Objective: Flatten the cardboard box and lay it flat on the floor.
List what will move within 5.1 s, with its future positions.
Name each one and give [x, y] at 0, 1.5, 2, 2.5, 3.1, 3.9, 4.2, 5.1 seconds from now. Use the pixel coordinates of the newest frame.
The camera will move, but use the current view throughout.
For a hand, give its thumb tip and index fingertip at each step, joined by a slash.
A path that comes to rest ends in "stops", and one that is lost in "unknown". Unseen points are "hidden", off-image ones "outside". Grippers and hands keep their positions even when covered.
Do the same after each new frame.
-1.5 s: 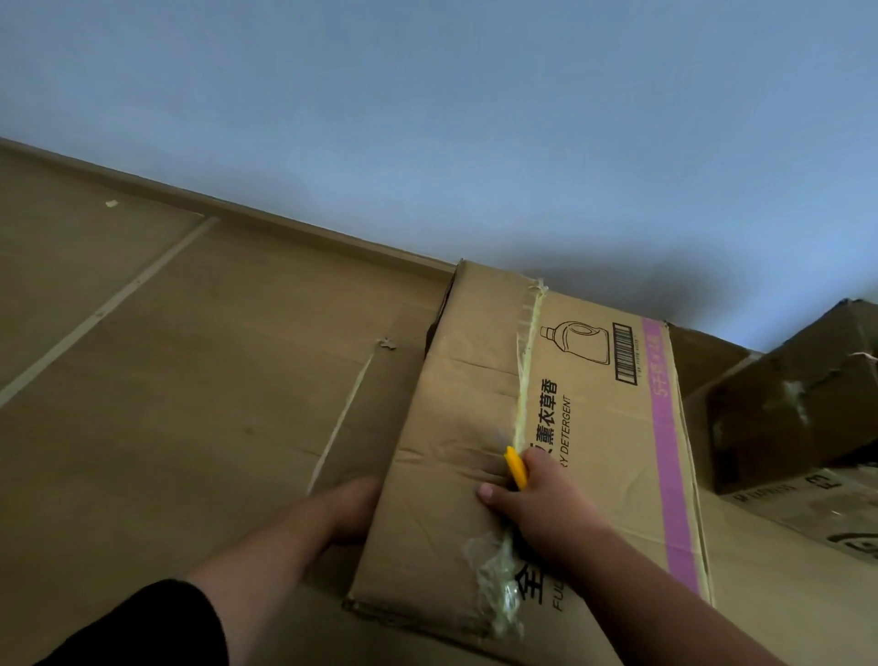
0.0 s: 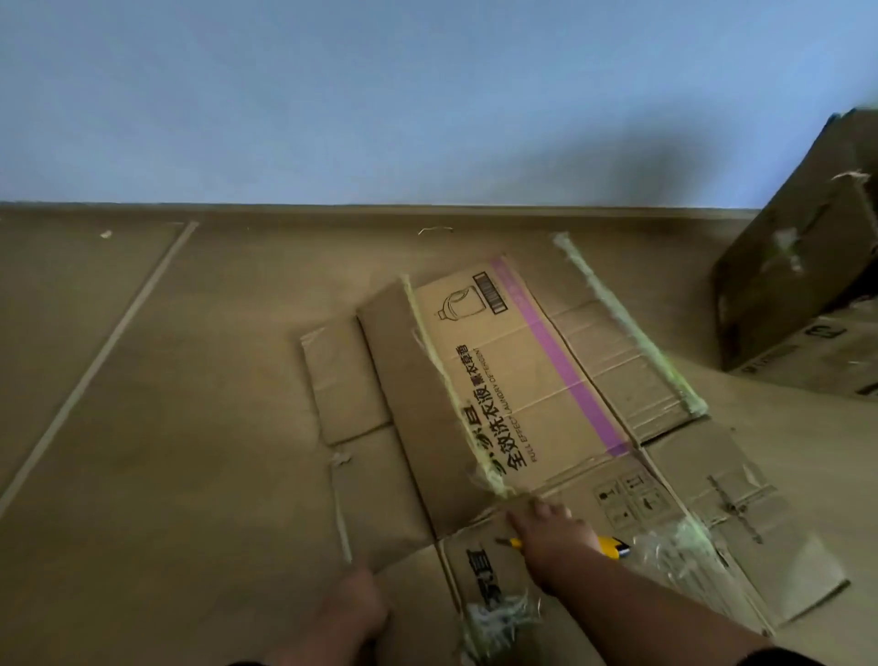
detergent cardboard box with purple stripe: hidden [499, 454] [451, 397] [475, 363] [468, 366] stops
SF Express cardboard box: [812, 268] [812, 268] [812, 268] [812, 268] [812, 268] [812, 268] outside [521, 294]
yellow utility knife: hidden [704, 574] [617, 472] [599, 543] [661, 459] outside outside [827, 222]

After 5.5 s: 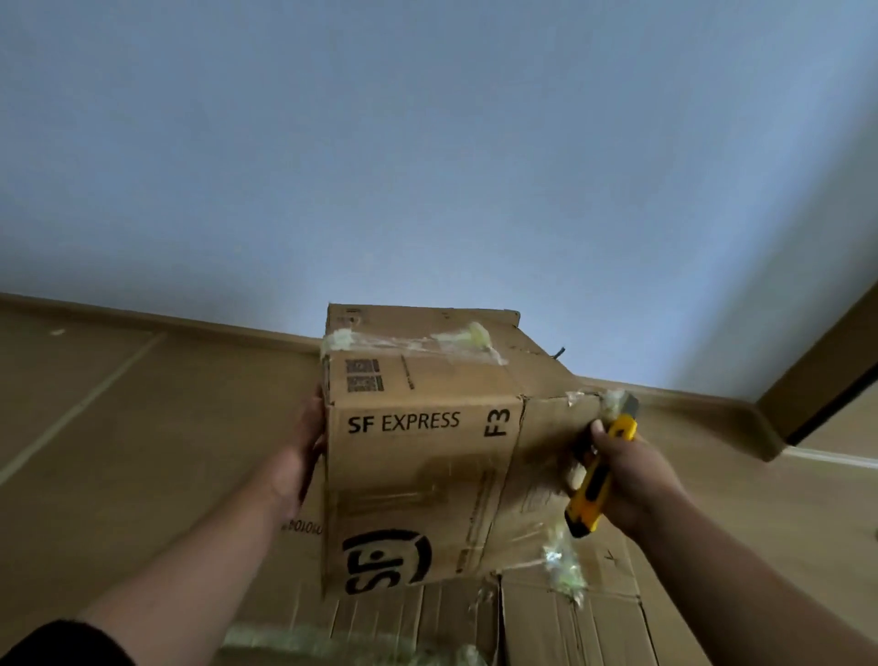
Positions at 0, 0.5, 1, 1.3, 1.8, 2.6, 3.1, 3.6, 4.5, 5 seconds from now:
SF Express cardboard box: [439, 446] [386, 478] [452, 508] [445, 516] [384, 532] [365, 533] [370, 533] [373, 532] [368, 527] [366, 528]
yellow utility knife: [601, 470] [515, 604] [668, 617] [637, 566] [586, 634] outside [581, 652] [574, 658] [544, 665] outside
left hand: [332, 395]/[354, 400] [383, 402]/[358, 359] [540, 555]/[531, 469] [541, 568]/[535, 476] [471, 546]/[466, 474] [440, 561]/[439, 490] [446, 555]/[445, 486] [446, 551]/[446, 482] [443, 550]/[441, 480] [439, 550]/[438, 479]
right hand: [588, 433]/[580, 426] [524, 555]/[512, 549] [659, 566]/[647, 573] [596, 509]/[582, 524] [533, 552]/[528, 572] [534, 579]/[535, 596] [535, 568]/[537, 586] [533, 569]/[533, 585] [518, 572]/[520, 592] [497, 599]/[502, 613]

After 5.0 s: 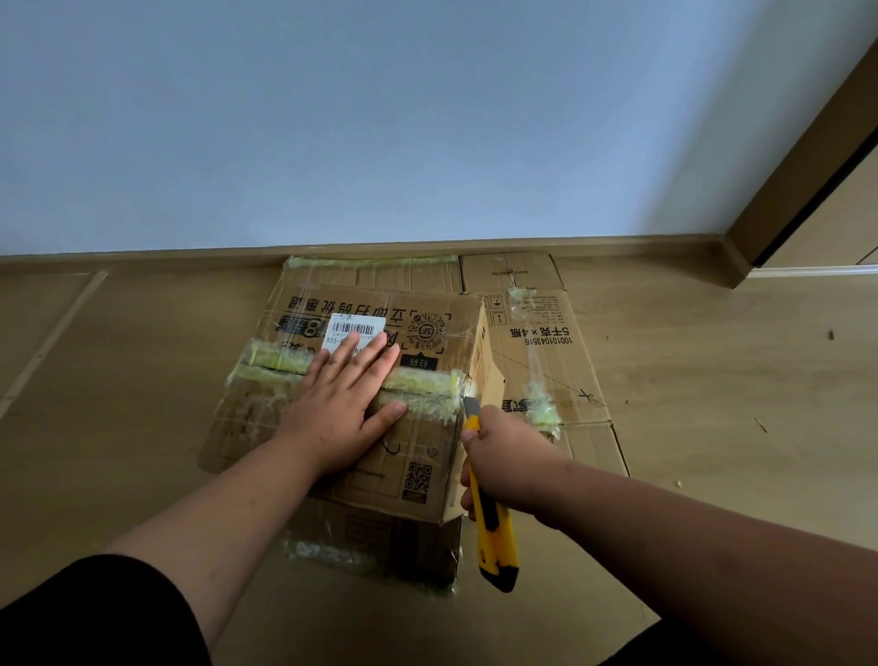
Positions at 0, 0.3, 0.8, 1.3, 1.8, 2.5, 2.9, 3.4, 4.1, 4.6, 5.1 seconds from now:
SF Express cardboard box: [354, 412] [353, 413] [355, 412] [356, 418] [382, 398] [497, 385] [485, 397] [505, 392] [548, 395] [554, 398] [565, 409]
yellow utility knife: [487, 501] [500, 517] [504, 552] [472, 405] [493, 373] [449, 358] [472, 339] [518, 363] [575, 354] [614, 348] [684, 519]
left hand: [398, 399]/[391, 340] [397, 402]/[389, 343] [396, 402]/[388, 341] [379, 388]/[368, 342] [307, 368]/[249, 348] [403, 402]/[382, 374] [440, 419]/[404, 366] [507, 420]/[469, 334] [596, 421]/[545, 336] [600, 258]/[578, 250] [637, 282]/[601, 279]
right hand: [458, 428]/[465, 440] [459, 445]/[462, 459] [454, 480]/[463, 488] [437, 425]/[470, 407] [471, 396]/[488, 370] [448, 375]/[448, 324] [465, 346]/[469, 342] [514, 376]/[516, 328] [613, 373]/[626, 300] [632, 367]/[638, 305] [667, 395]/[674, 321]

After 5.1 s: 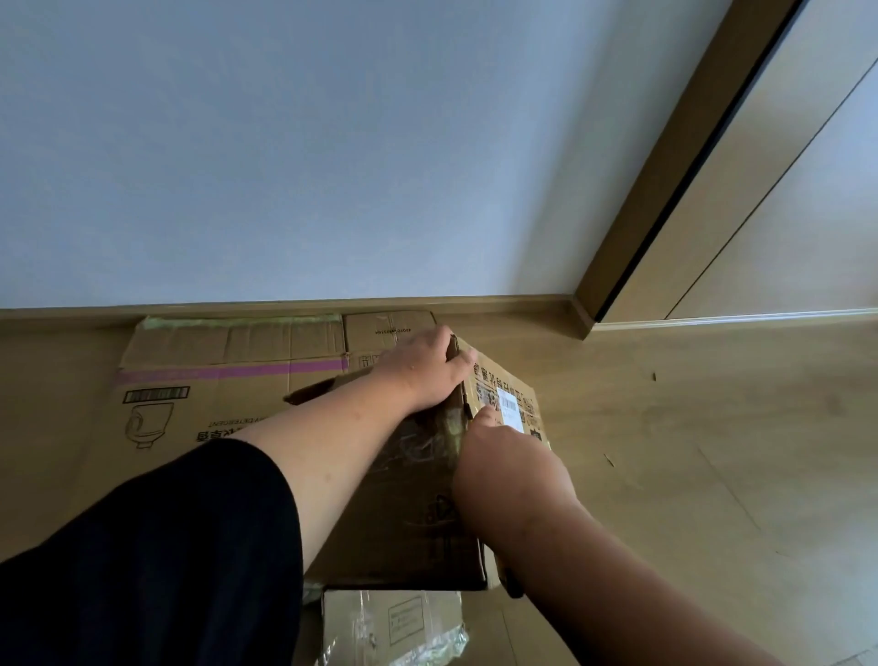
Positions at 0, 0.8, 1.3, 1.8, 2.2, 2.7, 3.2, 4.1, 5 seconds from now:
SF Express cardboard box: [418, 474] [419, 485] [423, 486] [405, 485] [365, 492] [345, 490] [341, 498] [339, 535] [337, 527]
yellow utility knife: [508, 577] [503, 638] outside [465, 469] [385, 476] [288, 483] [302, 492] [304, 533] [332, 509]
left hand: [473, 350]/[448, 345] [469, 359]/[445, 363] [467, 361]/[443, 367] [410, 359]/[399, 366] [310, 373]/[314, 378] [246, 374]/[256, 376] [236, 389]/[244, 391] [242, 450]/[234, 442] [243, 445]/[239, 439]
right hand: [491, 457]/[498, 387] [485, 521]/[496, 449] [487, 570]/[488, 486] [483, 467]/[463, 447] [401, 498]/[359, 473] [316, 504]/[282, 477] [285, 511]/[245, 473] [292, 546]/[252, 512] [318, 523]/[283, 488]

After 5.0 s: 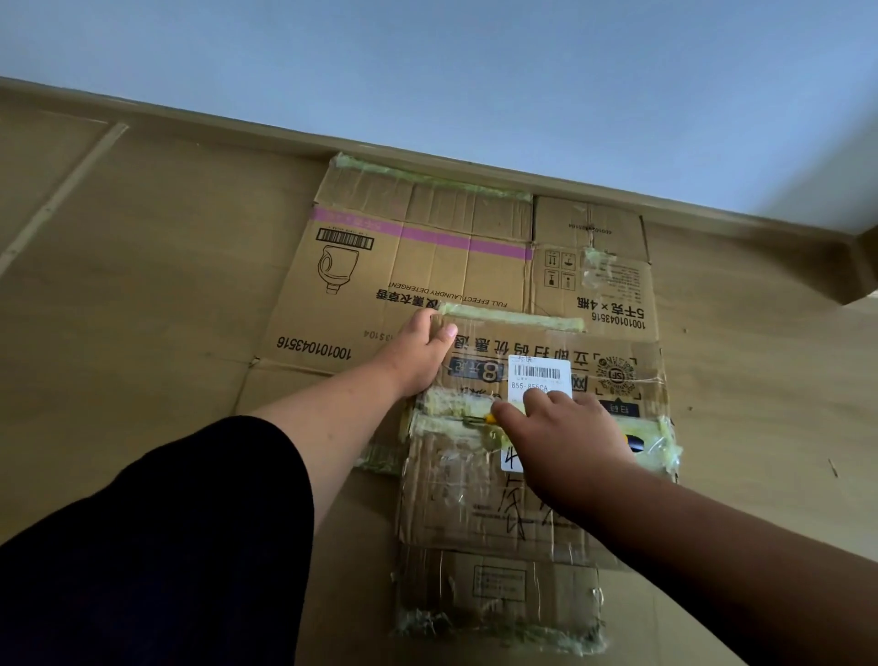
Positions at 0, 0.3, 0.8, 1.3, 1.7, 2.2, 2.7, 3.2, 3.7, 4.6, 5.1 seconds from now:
SF Express cardboard box: [528, 439] [532, 437] [532, 437] [532, 438] [532, 438] [536, 442] [535, 443] [553, 451] [552, 456] stops
yellow utility knife: [549, 430] [504, 418] [488, 421] [497, 426] [542, 427] [610, 436] [691, 448] [702, 451] [754, 465] [779, 469] [792, 475]
left hand: [450, 323]/[438, 313] [451, 323]/[439, 315] [452, 325]/[437, 314] [452, 324]/[438, 312] [452, 324]/[439, 312] [454, 328]/[441, 316] [454, 326]/[436, 313] [542, 387]/[523, 332] [552, 429]/[538, 356] stops
right hand: [529, 438]/[495, 386] [493, 431]/[457, 383] [468, 426]/[433, 369] [483, 430]/[448, 375] [518, 428]/[481, 378] [582, 443]/[546, 388] [655, 459]/[621, 400] [662, 463]/[630, 404] [718, 466]/[683, 423] [744, 460]/[708, 442] [756, 465]/[714, 435]

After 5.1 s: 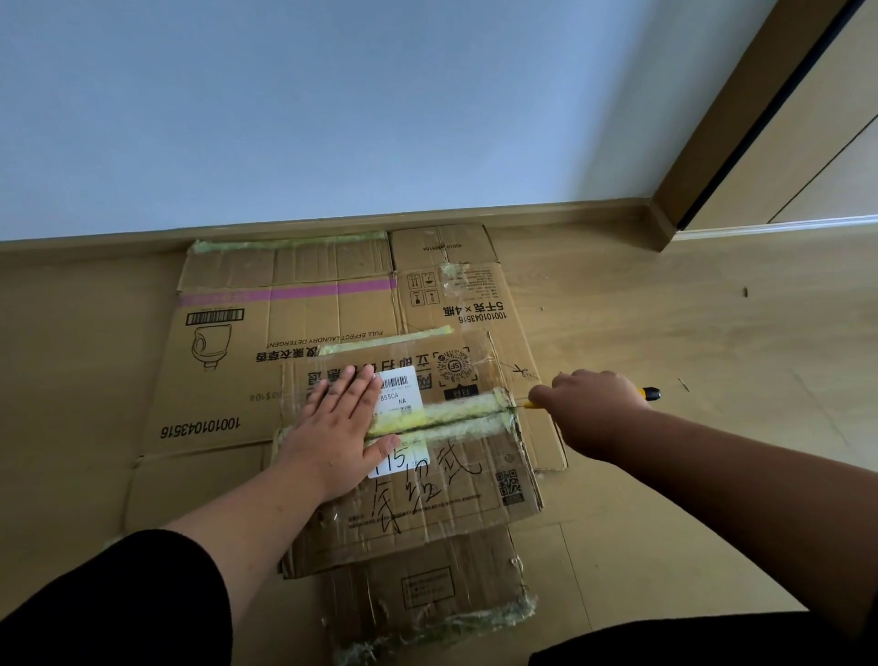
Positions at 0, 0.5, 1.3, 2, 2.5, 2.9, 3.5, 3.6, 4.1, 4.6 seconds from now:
yellow utility knife: [587, 400] [482, 431] [460, 457] [436, 457] [464, 412] [430, 384] [388, 383] [388, 385] [400, 390] [425, 378]
left hand: [395, 432]/[374, 370] [395, 430]/[386, 372] [377, 429]/[383, 387] [354, 400]/[369, 366] [374, 413]/[373, 371] [383, 421]/[379, 386] [384, 368]/[403, 396] [388, 370]/[403, 400] [404, 383]/[417, 387] [432, 389]/[442, 380]
right hand: [561, 401]/[531, 388] [480, 430]/[476, 424] [453, 469]/[428, 439] [459, 457]/[430, 428] [462, 415]/[464, 410] [404, 380]/[414, 395] [383, 338]/[360, 371] [383, 340]/[360, 373] [404, 342]/[379, 375] [431, 333]/[406, 362]

